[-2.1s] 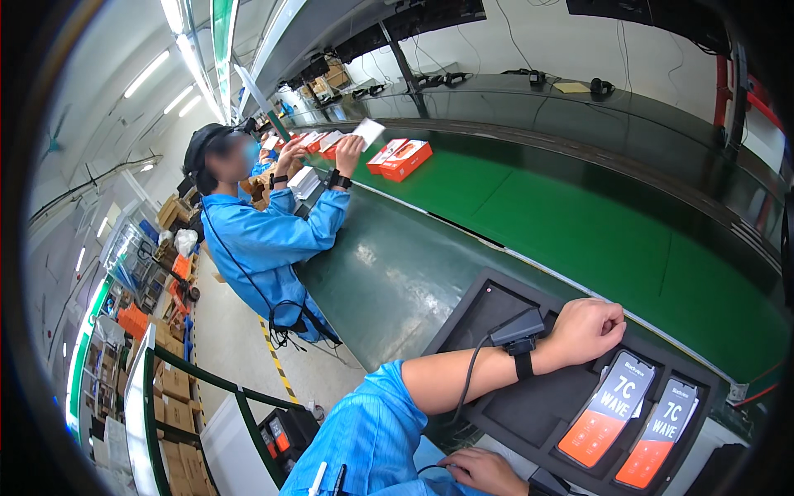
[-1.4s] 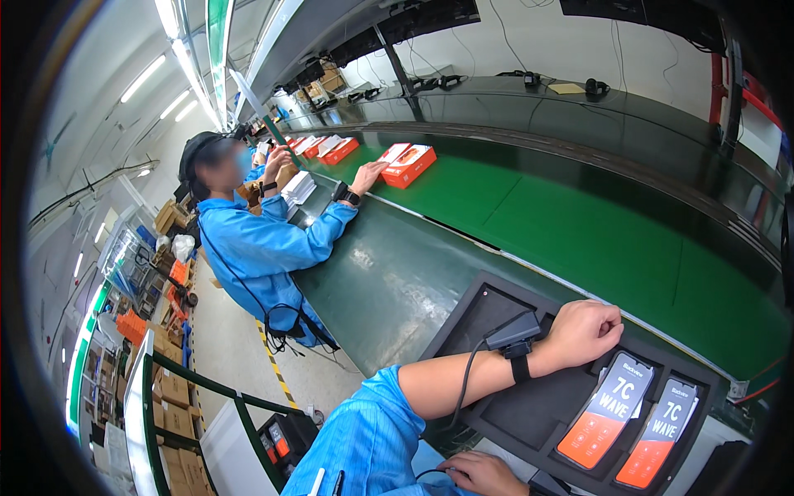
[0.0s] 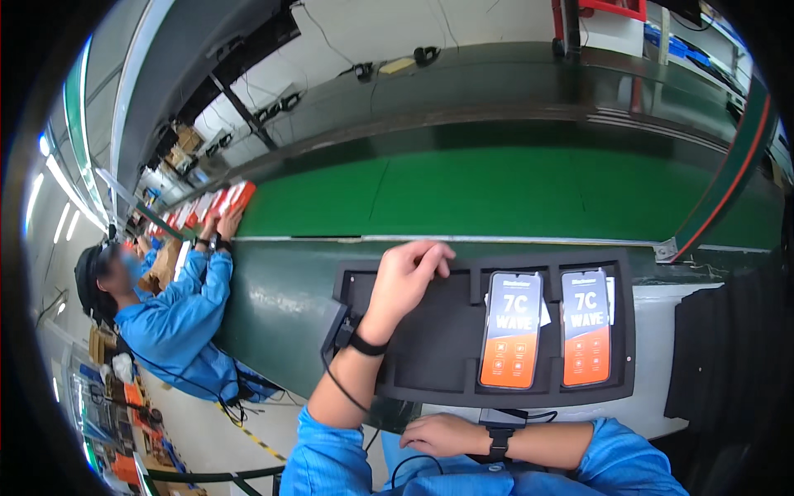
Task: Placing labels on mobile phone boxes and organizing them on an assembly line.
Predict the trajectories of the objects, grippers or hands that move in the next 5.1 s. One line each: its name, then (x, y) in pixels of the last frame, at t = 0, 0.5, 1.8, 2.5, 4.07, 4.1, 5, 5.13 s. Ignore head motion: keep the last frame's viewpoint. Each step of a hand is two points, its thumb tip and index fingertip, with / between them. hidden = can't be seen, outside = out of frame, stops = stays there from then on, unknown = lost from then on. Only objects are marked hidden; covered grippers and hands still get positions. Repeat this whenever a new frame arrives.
left hand: (440, 247)/(449, 257) (466, 345)/(463, 347) (464, 354)/(469, 354) (462, 355)/(467, 356) (460, 356)/(465, 356) (460, 356)/(465, 356) (452, 334)/(462, 326) (474, 336)/(479, 312)
right hand: (412, 444)/(407, 443) (415, 445)/(410, 440) (418, 446)/(412, 444) (419, 447)/(414, 443) (418, 447)/(412, 443) (418, 447)/(413, 443) (413, 456)/(404, 452) (438, 459)/(430, 457)

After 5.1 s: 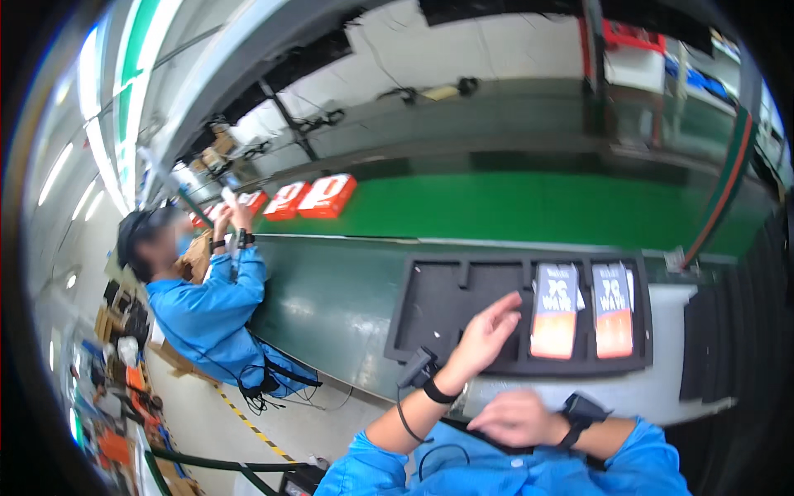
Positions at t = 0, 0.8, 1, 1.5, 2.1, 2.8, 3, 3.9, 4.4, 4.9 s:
7C Wave phone: (555, 310) (569, 295) (570, 294) (425, 274) (297, 200) (326, 196) (331, 191) hidden hidden hidden
white barcode label: hidden hidden hidden (550, 290) (550, 303) (523, 307) (517, 306) (516, 318) (516, 316) (510, 288)
orange phone box: (331, 196) (331, 196) (331, 196) (331, 196) (331, 196) (331, 196) (331, 196) (344, 190) (353, 196) (432, 194)
left hand: (513, 315)/(515, 298) (560, 294)/(559, 294) (557, 297)/(559, 298) (410, 272)/(423, 263) (288, 197)/(292, 198) (315, 187)/(314, 193) (325, 186)/(321, 184) (344, 188)/(335, 171) (358, 196)/(348, 178) (419, 186)/(428, 186)
right hand: (485, 424)/(478, 420) (618, 212)/(613, 206) (619, 219)/(614, 213) (571, 304)/(554, 266) (547, 294)/(548, 282) (521, 287)/(517, 282) (515, 287)/(510, 282) (511, 301)/(511, 296) (505, 301)/(503, 294) (508, 270)/(505, 262)

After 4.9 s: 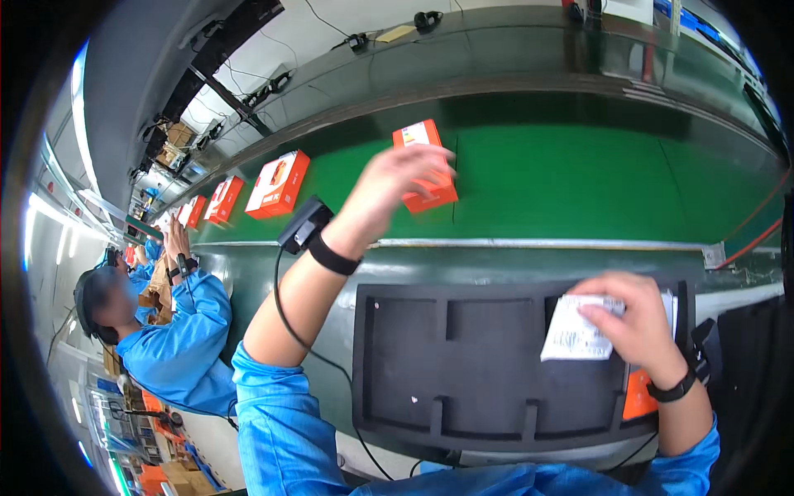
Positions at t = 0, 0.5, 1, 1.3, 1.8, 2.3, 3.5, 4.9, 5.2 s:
7C Wave phone: (648, 366) (648, 366) (648, 366) (648, 366) (631, 387) (276, 241) (272, 188) hidden hidden
white barcode label: (581, 329) (451, 160) (462, 183) stops
white barcode label: hidden hidden (680, 353) (680, 353) (657, 352) (638, 351) (592, 334) (470, 307) (447, 292)
orange phone box: (282, 184) (282, 184) (282, 184) (282, 184) (282, 184) (282, 184) (316, 174) (310, 183) (332, 187)
left hand: (434, 169)/(444, 165) (420, 158)/(423, 162) (566, 331)/(579, 321) (615, 377)/(611, 356) (609, 381)/(621, 373) (250, 245)/(263, 233) (329, 185)/(302, 166) (265, 187)/(272, 181) (341, 249)/(356, 235)
right hand: (586, 312)/(580, 298) (606, 263)/(607, 226) (691, 241)/(693, 211) (743, 330)/(743, 317) (702, 329)/(703, 308) (652, 376)/(657, 327) (571, 336)/(587, 294) (440, 316)/(441, 308) (425, 316)/(426, 286)

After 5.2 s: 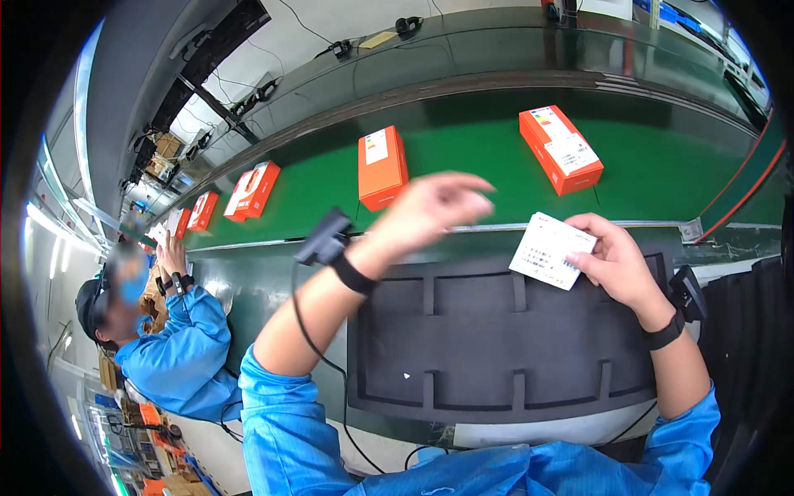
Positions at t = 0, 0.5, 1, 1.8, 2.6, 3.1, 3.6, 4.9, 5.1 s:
7C Wave phone: hidden hidden hidden hidden (371, 322) (371, 322) (385, 344) (280, 169) (278, 178)
white barcode label: (552, 250) (370, 177) (491, 171) stops
black foam tray: (502, 341) (502, 341) (584, 352) hidden (589, 450) hidden hidden hidden hidden
orange phone box: (257, 191) (257, 191) (257, 191) (257, 191) (257, 191) (257, 191) (257, 191) (257, 191) (314, 174)
left hand: (472, 203)/(477, 193) (351, 165)/(353, 173) (309, 251)/(314, 244) (325, 230)/(330, 223) (299, 257)/(304, 247) (293, 320)/(296, 306) (366, 340)/(360, 314) (294, 170)/(291, 171) (342, 182)/(323, 165)
right hand: (572, 259)/(564, 232) (537, 352)/(533, 319) (524, 445)/(529, 442) unknown

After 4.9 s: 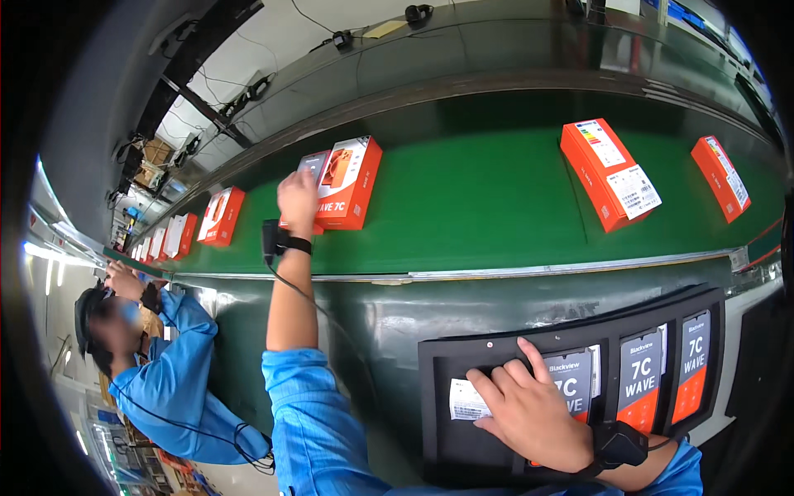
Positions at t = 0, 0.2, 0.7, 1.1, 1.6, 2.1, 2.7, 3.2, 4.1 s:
7C Wave phone: (311, 171) (329, 190) (329, 190) hidden hidden hidden hidden hidden hidden
7C Wave phone: (564, 394) (564, 394) (564, 394) (564, 394) (564, 394) (564, 394) (564, 394) (564, 394) (451, 382)
white barcode label: (470, 399) (469, 398) (465, 403) (460, 397) (458, 395) (491, 297) (488, 225) stops
white barcode label: (594, 371) (594, 371) (594, 371) (594, 371) (594, 371) (594, 371) (594, 371) (578, 376) (548, 384)
orange phone box: (349, 182) (374, 174) (303, 180) (335, 181) (363, 162) (483, 202) stops
left hand: (318, 170)/(312, 171) (390, 187)/(359, 163) (304, 189)/(289, 168) (340, 186)/(324, 161) (326, 166)/(341, 159) (442, 263)/(441, 261) (464, 353)/(473, 323) (532, 366)/(535, 335) (416, 409)/(438, 378)
right hand: (487, 422)/(480, 373) (484, 418)/(477, 372) (475, 414)/(470, 372) (471, 409)/(467, 370) (468, 397)/(459, 365) (504, 318)/(512, 281) (563, 256)/(571, 229) (585, 276)/(572, 264) (565, 379)/(565, 359)

